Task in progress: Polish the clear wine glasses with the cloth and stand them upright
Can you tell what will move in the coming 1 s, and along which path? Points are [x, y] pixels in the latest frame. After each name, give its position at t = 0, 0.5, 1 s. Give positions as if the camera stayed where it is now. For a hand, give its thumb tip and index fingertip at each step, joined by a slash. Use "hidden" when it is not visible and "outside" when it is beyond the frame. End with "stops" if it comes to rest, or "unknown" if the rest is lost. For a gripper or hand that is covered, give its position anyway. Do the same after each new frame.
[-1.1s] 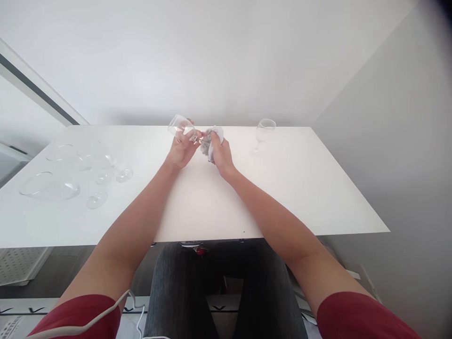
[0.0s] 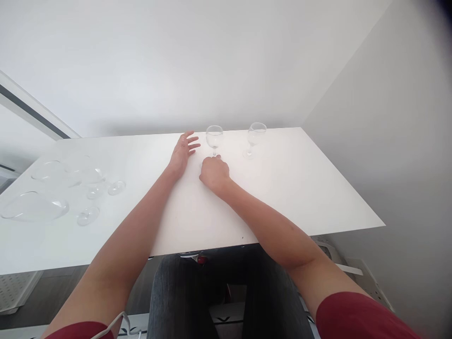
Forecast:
left hand: [186, 138]/[194, 133] [186, 137]/[194, 144] [165, 162]/[166, 171]

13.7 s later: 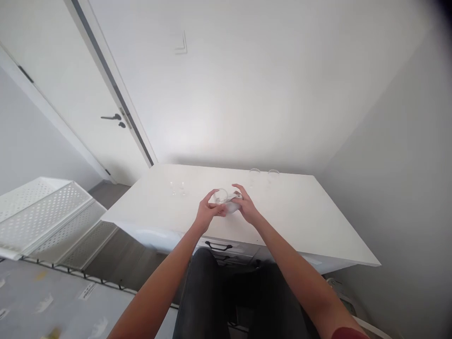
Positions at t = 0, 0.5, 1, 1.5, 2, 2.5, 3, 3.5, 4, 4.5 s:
light grey cloth: [232, 203] [231, 203] [236, 186] [231, 183] [233, 189] [232, 189] [233, 189] [232, 187] [231, 188] [233, 182]
clear wine glass: [222, 199] [228, 195] [234, 189] [229, 185] [230, 189] [231, 190] [231, 189] [230, 187] [229, 188] [229, 183]
left hand: [226, 208]/[217, 192] [229, 200]/[221, 189] [226, 201]/[225, 190] [226, 192]/[224, 182] [232, 192]/[231, 184] [233, 194]/[230, 184] [232, 195]/[229, 186] [231, 192]/[229, 183] [232, 194]/[228, 186] [222, 181]/[229, 189]
right hand: [235, 201]/[233, 189] [229, 202]/[229, 197] [238, 190]/[244, 193] [234, 192]/[234, 187] [235, 195]/[234, 181] [233, 196]/[231, 179] [233, 193]/[231, 181] [234, 192]/[233, 178] [232, 191]/[230, 181] [241, 183]/[235, 178]

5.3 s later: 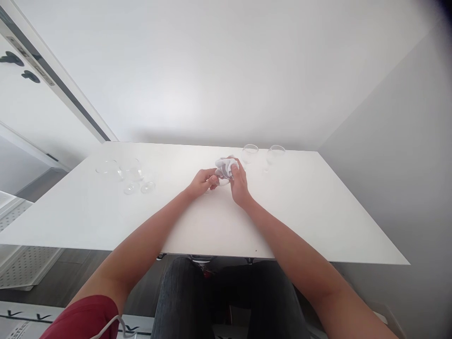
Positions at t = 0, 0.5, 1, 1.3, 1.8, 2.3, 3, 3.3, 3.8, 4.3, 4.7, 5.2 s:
light grey cloth: [227, 168] [222, 167] [217, 172] [215, 182] [215, 181] [221, 175] [224, 174] [227, 174] [216, 183] [213, 193] hidden hidden
clear wine glass: [223, 171] [214, 160] [207, 161] [207, 164] [202, 165] [199, 164] [206, 170] [205, 169] [202, 166] [207, 170] [247, 172] [280, 176]
left hand: [216, 176]/[217, 185] [210, 164]/[220, 155] [211, 168]/[217, 160] [200, 161]/[215, 159] [196, 162]/[206, 156] [196, 174]/[195, 154] [201, 185]/[198, 164] [200, 183]/[197, 162] [194, 169]/[200, 151] [204, 171]/[212, 153] [199, 161]/[210, 153] [202, 163]/[207, 174]
right hand: [233, 164]/[222, 162] [217, 172]/[225, 156] [210, 176]/[215, 168] [214, 174]/[213, 180] [211, 176]/[210, 177] [223, 166]/[219, 170] [222, 169]/[222, 171] [223, 169]/[225, 172] [216, 187]/[208, 173] [215, 195]/[206, 186] [248, 201]/[242, 189] [271, 201]/[269, 191]

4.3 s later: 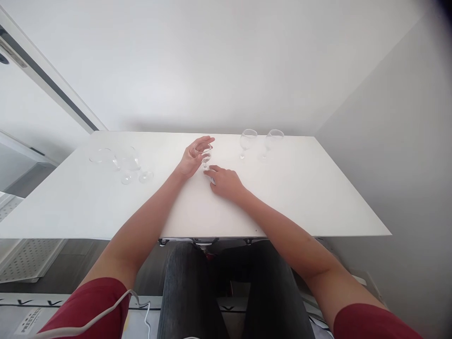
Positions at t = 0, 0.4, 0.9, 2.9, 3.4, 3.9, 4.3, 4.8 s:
light grey cloth: [212, 180] hidden hidden hidden hidden [305, 284] [267, 285] [253, 292]
clear wine glass: [205, 155] [246, 157] [276, 160] [271, 161] stops
clear wine glass: [136, 165] [136, 165] [136, 165] [136, 165] [136, 165] [136, 165] [136, 165] [142, 175]
left hand: [203, 156]/[209, 138] [197, 146]/[207, 138] [199, 149]/[205, 160] unknown
right hand: [213, 182]/[204, 172] [246, 186]/[240, 175] [268, 184]/[266, 175] unknown

